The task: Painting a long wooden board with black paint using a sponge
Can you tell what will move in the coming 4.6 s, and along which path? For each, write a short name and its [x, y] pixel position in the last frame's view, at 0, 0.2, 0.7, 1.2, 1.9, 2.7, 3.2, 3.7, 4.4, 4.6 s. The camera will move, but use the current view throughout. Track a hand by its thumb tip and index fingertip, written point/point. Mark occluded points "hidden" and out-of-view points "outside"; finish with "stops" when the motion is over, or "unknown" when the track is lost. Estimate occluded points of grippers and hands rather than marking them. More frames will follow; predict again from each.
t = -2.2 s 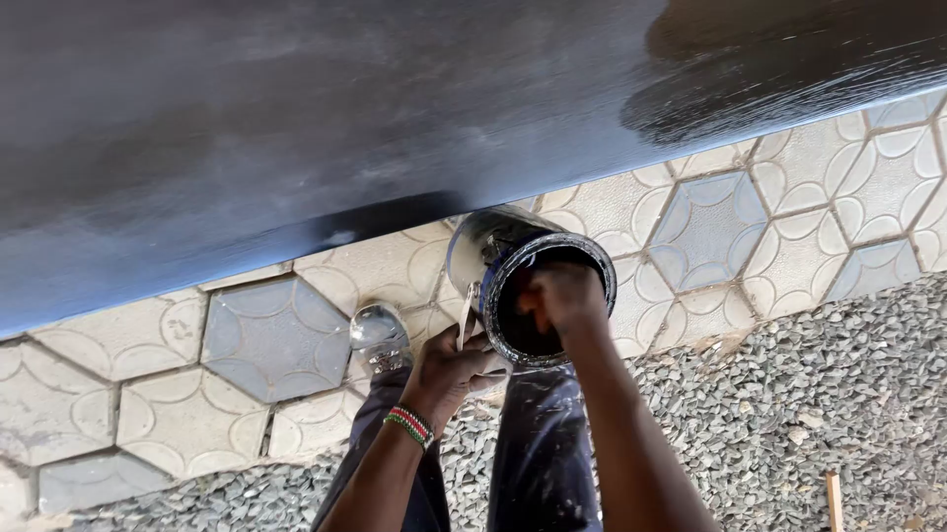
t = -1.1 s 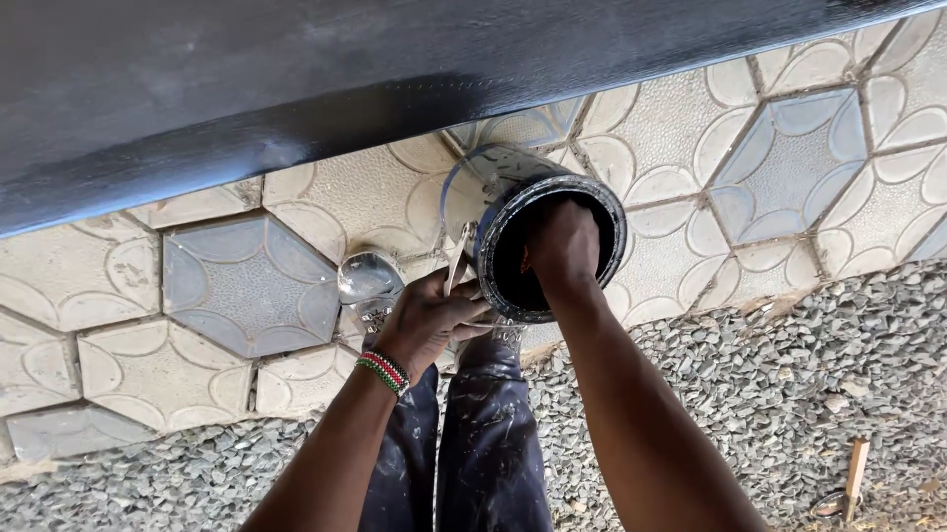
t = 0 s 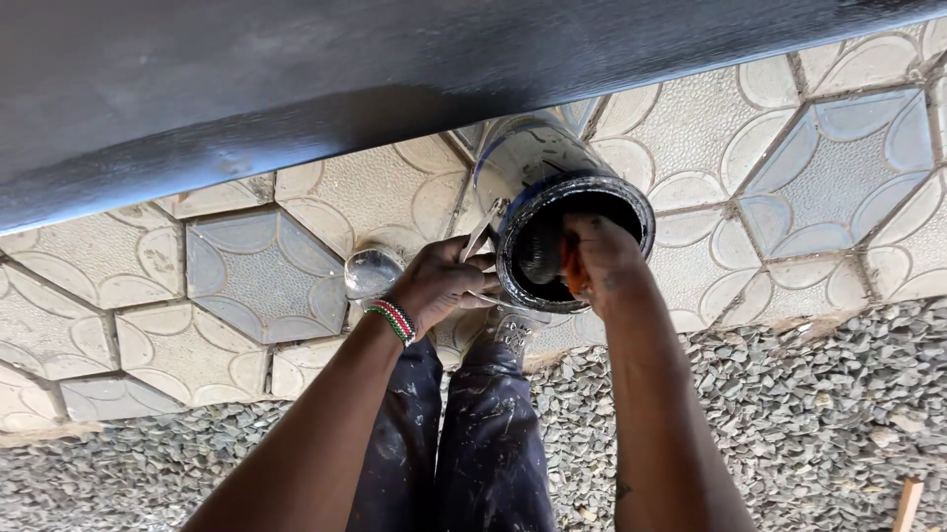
metal can of black paint: [562, 216] [569, 215] [544, 244] stops
orange sponge soaked with black paint: [550, 254] [551, 264] [604, 277] [613, 186] [581, 85] outside [650, 88] [278, 131] outside [737, 11]
left hand: [485, 282]/[499, 247] [485, 276]/[498, 241] [496, 296]/[448, 272] [254, 330]/[335, 362] outside outside outside unknown
right hand: [557, 241]/[562, 270] [567, 220]/[564, 249] [623, 261]/[605, 267] [664, 178]/[657, 163] [603, 127]/[583, 84] outside [685, 126]/[667, 120] [247, 186]/[250, 154] outside [781, 39]/outside

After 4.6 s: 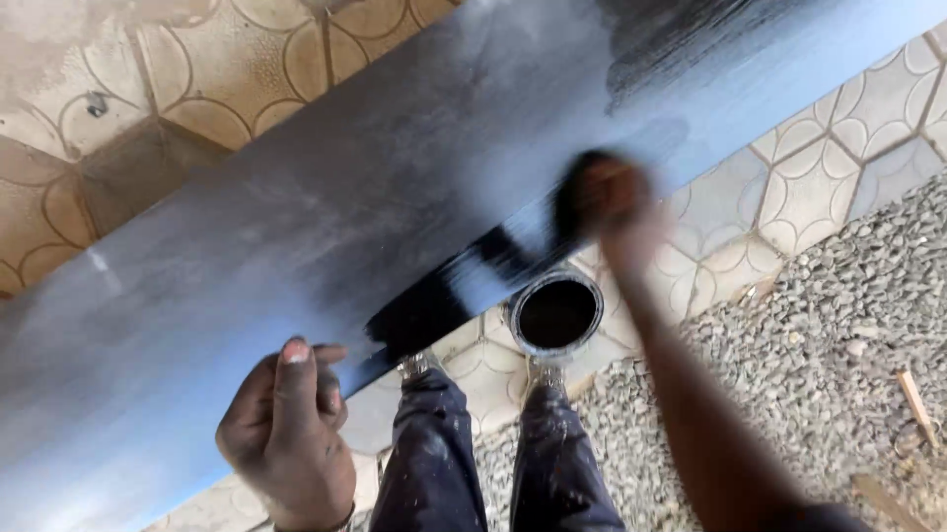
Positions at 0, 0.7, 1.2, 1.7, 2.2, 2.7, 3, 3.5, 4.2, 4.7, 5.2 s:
orange sponge soaked with black paint: [599, 183] [333, 310] [499, 156] [548, 357] [551, 294] [548, 314] [543, 321] [553, 324] [631, 269] [562, 102] [726, 28]
left hand: [297, 354]/[328, 349] [330, 343]/[372, 364] [320, 396]/[364, 419] [510, 424]/[512, 464] [531, 366]/[539, 362] [502, 362]/[512, 362] [485, 361]/[499, 361] [488, 356]/[505, 358] [478, 381]/[519, 395] [259, 300]/[304, 286] [211, 236]/[262, 232]
right hand: [623, 190]/[619, 173] [349, 328]/[366, 342] [497, 180]/[501, 167] [556, 361]/[544, 355] [552, 297]/[548, 306] [556, 305]/[553, 316] [556, 322]/[550, 324] [557, 305]/[560, 327] [648, 252]/[643, 255] [525, 118]/[536, 101] [703, 43]/[693, 23]

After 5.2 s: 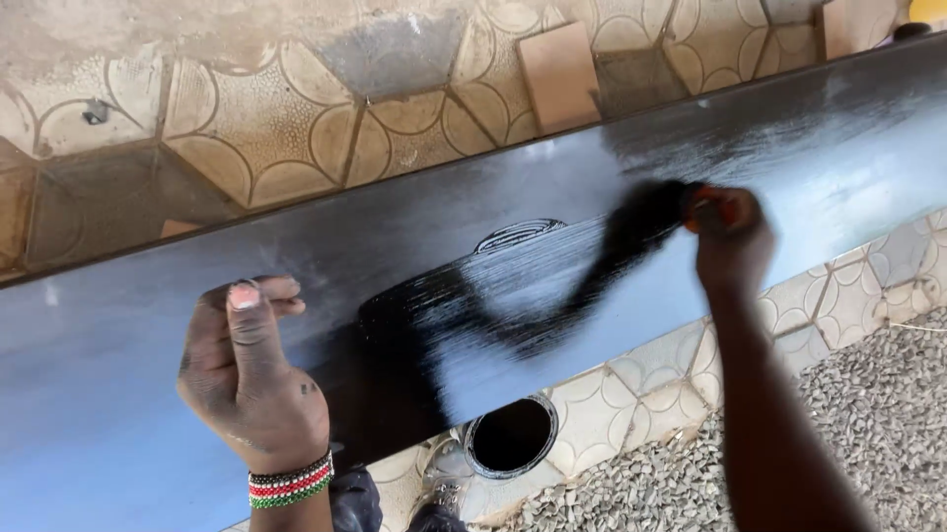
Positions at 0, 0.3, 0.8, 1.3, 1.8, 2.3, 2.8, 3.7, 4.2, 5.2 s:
orange sponge soaked with black paint: [707, 210] [350, 325] [338, 314] [346, 289] [338, 258] [307, 264] [494, 181] [125, 464] [370, 430] outside
left hand: [240, 285]/[285, 288] [239, 230]/[293, 245] [319, 229]/[333, 222] [327, 220]/[338, 206] [277, 234]/[271, 221] [219, 252]/[222, 248] [161, 294]/[185, 294] outside outside outside
right hand: [688, 215]/[682, 198] [367, 352]/[366, 349] [344, 334]/[355, 347] [360, 295]/[356, 312] [370, 296]/[361, 267] [354, 266]/[347, 243] [500, 184]/[497, 167] [148, 475]/[151, 439] [364, 440]/[356, 434] outside

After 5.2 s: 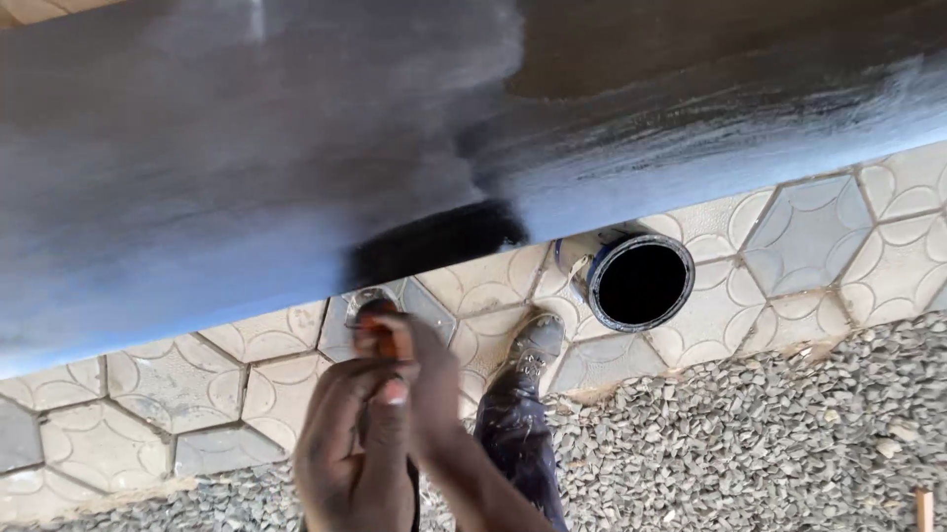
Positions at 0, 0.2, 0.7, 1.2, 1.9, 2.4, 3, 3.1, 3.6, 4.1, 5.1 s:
orange sponge soaked with black paint: [379, 322] [597, 306] [618, 263] [628, 290] [608, 299] [611, 301] [477, 257] [362, 290] [422, 281] [805, 195] [293, 263]
left hand: [395, 383]/[411, 369] [514, 361]/[521, 352] [599, 334]/[599, 327] [577, 361]/[575, 353] [528, 335]/[530, 332] [477, 293]/[488, 305] [238, 230]/[274, 250] [223, 217]/[263, 241] [235, 188]/[275, 219] [250, 194]/[287, 238] [185, 172]/[240, 207]
right hand: [382, 339]/[380, 320] [593, 310]/[586, 307] [625, 271]/[619, 272] [631, 290]/[625, 280] [617, 291]/[615, 295] [621, 295]/[621, 292] [465, 272]/[459, 261] [379, 310]/[367, 289] [438, 301]/[432, 293] [790, 205]/[790, 197] [309, 296]/[314, 274]

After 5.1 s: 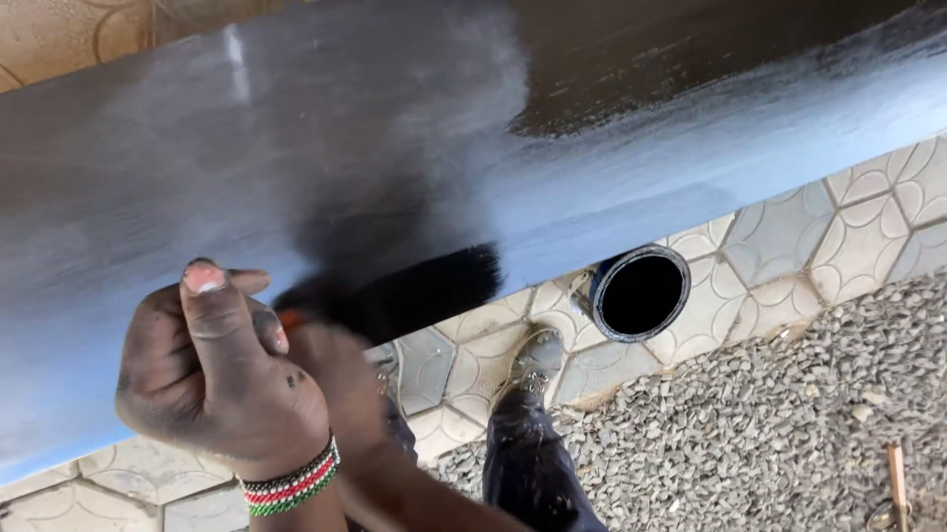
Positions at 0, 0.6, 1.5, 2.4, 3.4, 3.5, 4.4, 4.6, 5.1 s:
metal can of black paint: [638, 293] [638, 293] [638, 293] [638, 293] [551, 310] [528, 317] [496, 342] stops
orange sponge soaked with black paint: [293, 316] [302, 278] [635, 274] [620, 290] [584, 343] [574, 350] [361, 238] [454, 220] [231, 286]
left hand: [198, 264]/[257, 287] [157, 279]/[222, 300] [599, 340]/[578, 318] [581, 306]/[562, 272] [495, 365]/[493, 325] [475, 374]/[473, 332] [62, 390]/[110, 351] [74, 374]/[130, 336] outside/[20, 187]
right hand: [315, 349]/[317, 325] [311, 315]/[316, 322] [632, 277]/[630, 288] [626, 282]/[629, 277] [582, 320]/[562, 316] [575, 331]/[555, 322] [371, 250]/[367, 231] [449, 227]/[467, 206] [227, 316]/[243, 310]

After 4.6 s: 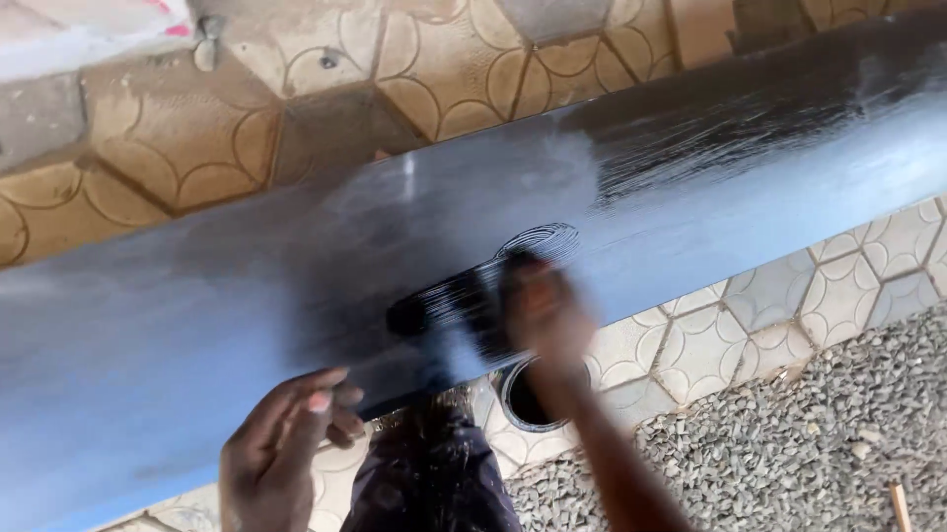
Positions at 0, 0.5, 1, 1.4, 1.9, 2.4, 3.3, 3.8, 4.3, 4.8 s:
orange sponge soaked with black paint: [528, 281] [380, 333] [419, 300] [685, 198] [602, 208] [490, 230] [346, 215] [450, 161] [695, 68] [253, 238]
left hand: [316, 395]/[335, 370] [283, 280]/[309, 268] [412, 33]/[401, 30] [422, 113]/[407, 151] [446, 82]/[396, 122] [324, 23]/[343, 81] [302, 9]/[347, 41] [139, 215]/[248, 190] [264, 299]/[351, 270] [176, 417]/[299, 377]
right hand: [526, 286]/[537, 270] [380, 356]/[387, 352] [398, 334]/[406, 333] [680, 196]/[690, 184] [574, 217]/[576, 224] [480, 226]/[479, 239] [378, 217]/[369, 209] [455, 174]/[451, 161] [681, 71]/[687, 60] [250, 242]/[261, 233]

